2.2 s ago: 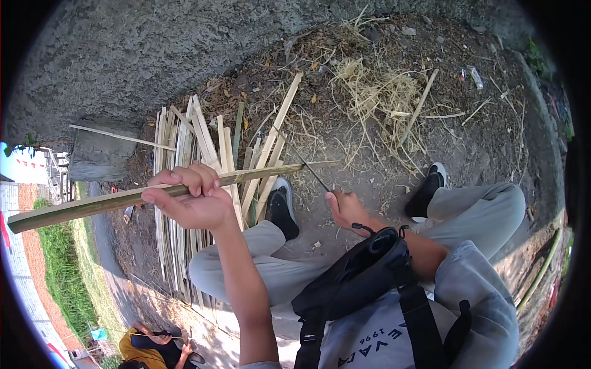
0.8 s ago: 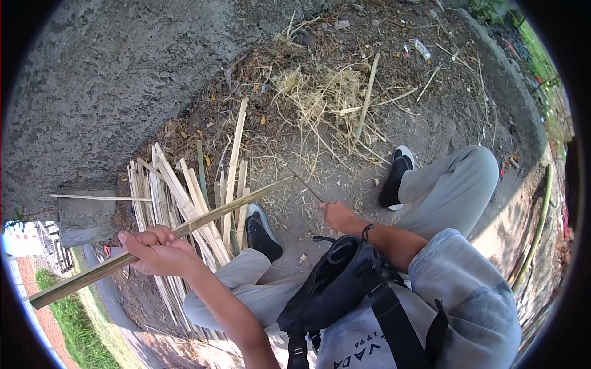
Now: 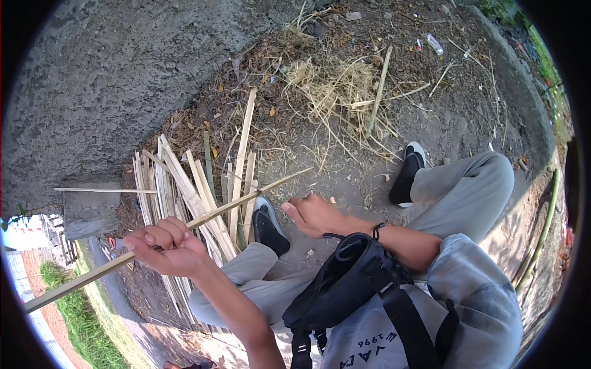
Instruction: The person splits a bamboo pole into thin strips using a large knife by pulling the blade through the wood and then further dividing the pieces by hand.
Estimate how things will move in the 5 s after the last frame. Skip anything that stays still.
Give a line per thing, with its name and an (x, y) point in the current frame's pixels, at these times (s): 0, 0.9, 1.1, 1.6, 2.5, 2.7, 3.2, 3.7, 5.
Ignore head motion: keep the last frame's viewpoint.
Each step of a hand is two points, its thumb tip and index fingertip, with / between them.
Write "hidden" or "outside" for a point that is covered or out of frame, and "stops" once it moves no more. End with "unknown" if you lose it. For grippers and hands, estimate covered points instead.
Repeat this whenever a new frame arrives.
long flat bamboo strip: (194, 224) (192, 231) (191, 229) (189, 230) (183, 230) (186, 225) (187, 223) (194, 231) (208, 226)
large dark-bladed knife: (276, 204) (273, 195) (325, 187) (286, 192) (257, 205) (316, 186) (316, 182) (314, 182) (238, 194)
left hand: (122, 239)/(153, 246) (122, 240)/(156, 255) (121, 240)/(152, 255) (125, 238)/(154, 257) (120, 240)/(148, 245) (126, 236)/(146, 232) (125, 231)/(140, 229) (133, 252)/(155, 245) (154, 246)/(169, 250)
right hand: (288, 203)/(297, 208) (297, 201)/(305, 210) (320, 197)/(327, 207) (302, 201)/(310, 209) (290, 213)/(300, 218) (312, 198)/(320, 205) (319, 195)/(326, 207) (312, 194)/(320, 204) (283, 202)/(294, 210)

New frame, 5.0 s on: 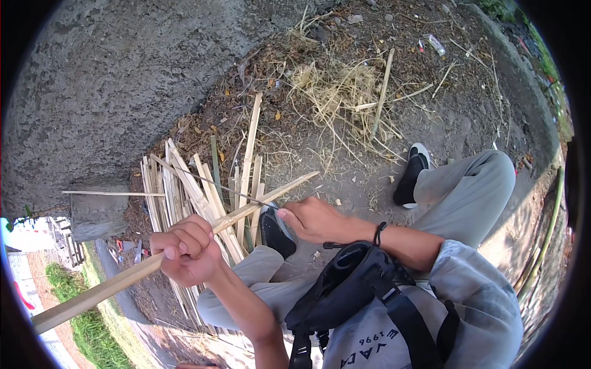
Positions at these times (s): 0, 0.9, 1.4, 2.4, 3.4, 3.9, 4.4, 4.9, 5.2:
large dark-bladed knife: (245, 196) (283, 184) (264, 197) (321, 183) (312, 183) (312, 183) (309, 191) (306, 189) (331, 189)
left hand: (164, 245)/(179, 249) (175, 247)/(183, 253) (162, 244)/(172, 250) (179, 252)/(184, 258) (173, 248)/(178, 254) (162, 243)/(169, 250) (159, 241)/(168, 248) stops
right hand: (288, 204)/(300, 213) (303, 197)/(316, 206) (291, 205)/(304, 210) (321, 196)/(328, 198) (320, 191)/(329, 200) (324, 193)/(332, 204) (321, 198)/(330, 206) (322, 200)/(329, 208) (335, 199)/(344, 210)

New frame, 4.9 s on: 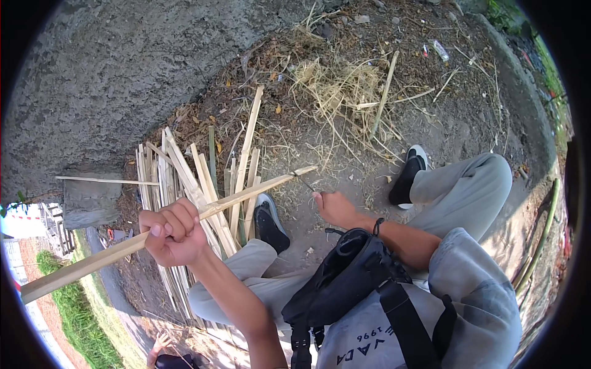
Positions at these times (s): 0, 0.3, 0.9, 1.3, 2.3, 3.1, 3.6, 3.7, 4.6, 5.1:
large dark-bladed knife: (305, 183) (329, 184) (295, 181) (317, 175) (313, 181) (313, 174) (318, 179) (315, 177) (295, 187) (319, 180)
right hand: (320, 194)/(326, 203) (333, 195)/(340, 206) (313, 192)/(322, 204) (324, 187)/(331, 197) (323, 191)/(330, 202) (326, 189)/(331, 200) (327, 192)/(334, 204) (325, 191)/(333, 203) (313, 194)/(318, 203) (325, 192)/(331, 203)

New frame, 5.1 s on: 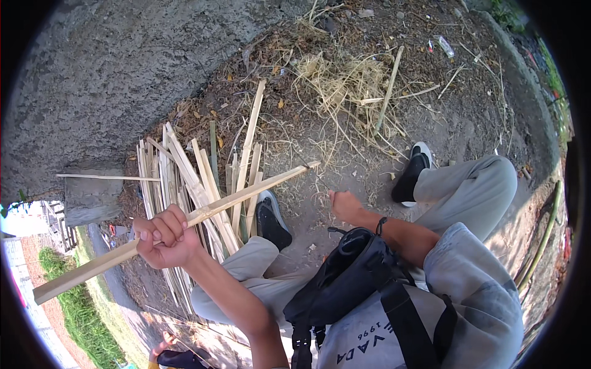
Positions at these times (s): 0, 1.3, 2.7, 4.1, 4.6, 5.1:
large dark-bladed knife: (319, 179) (328, 181) (249, 192) (251, 202) (296, 185) (299, 181)
left hand: (142, 228)/(152, 238) (142, 222)/(152, 231) (143, 226)/(157, 229) (149, 228)/(163, 238) (153, 226)/(167, 234) (151, 222)/(165, 231)
right hand: (324, 191)/(331, 201) (330, 188)/(338, 202) (286, 202)/(293, 206) (292, 208)/(303, 214) (308, 198)/(319, 208) (312, 192)/(322, 201)

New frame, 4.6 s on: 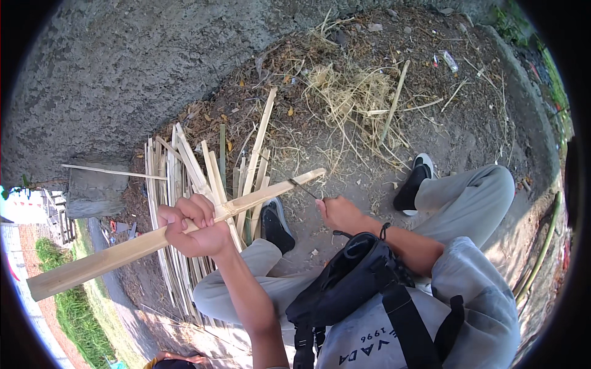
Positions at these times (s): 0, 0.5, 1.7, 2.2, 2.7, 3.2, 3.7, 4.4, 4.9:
long flat bamboo strip: (221, 212) (219, 212) (218, 204) (220, 205) (222, 207) (223, 208) (235, 209) (223, 211) (228, 209)
large dark-bladed knife: (304, 189) (307, 186) (322, 185) (307, 186) (294, 197) (319, 185) (316, 177) (309, 186) (328, 185)
left hand: (168, 213)/(181, 223) (167, 210)/(178, 220) (167, 201)/(177, 211) (169, 202)/(180, 213) (168, 203)/(179, 215) (170, 208)/(181, 219) (192, 224)/(192, 226) (178, 227)/(181, 232) (182, 222)/(185, 227)
right hand: (315, 202)/(325, 212) (319, 197)/(328, 207) (331, 195)/(337, 203) (322, 195)/(329, 205) (317, 202)/(323, 209) (328, 194)/(334, 205) (327, 190)/(334, 203) (323, 194)/(330, 204) (334, 193)/(340, 204)

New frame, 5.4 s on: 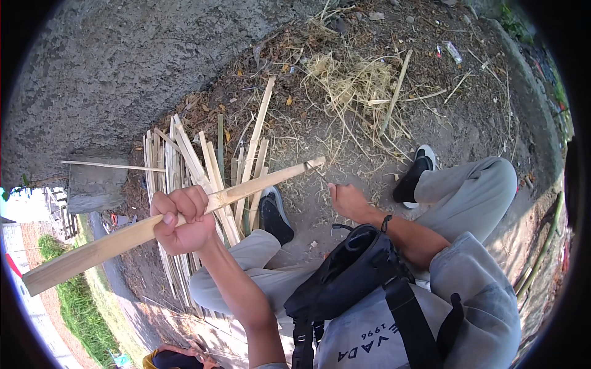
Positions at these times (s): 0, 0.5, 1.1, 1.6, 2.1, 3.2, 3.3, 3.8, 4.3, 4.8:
long flat bamboo strip: (215, 201) (218, 198) (219, 198) (217, 197) (227, 195) (209, 209) (206, 214) (198, 222) stops
large dark-bladed knife: (319, 175) (314, 176) (309, 178) (307, 180) (337, 169) (325, 185) (321, 183) (270, 203) (320, 187) (282, 192)
left hand: (170, 212)/(175, 217) (171, 212)/(177, 217) (172, 205)/(178, 212) (169, 203)/(175, 211) (179, 200)/(188, 210) (156, 211)/(166, 222) (156, 218)/(165, 229) (150, 227)/(158, 238) (150, 218)/(162, 232) (149, 222)/(159, 234)
right hand: (331, 185)/(338, 195) (328, 186)/(333, 195) (325, 189)/(329, 196) (326, 189)/(330, 195) (345, 180)/(350, 200) (337, 190)/(342, 212) (334, 189)/(340, 210) (300, 215)/(308, 213) (326, 192)/(337, 208) (313, 203)/(322, 209)

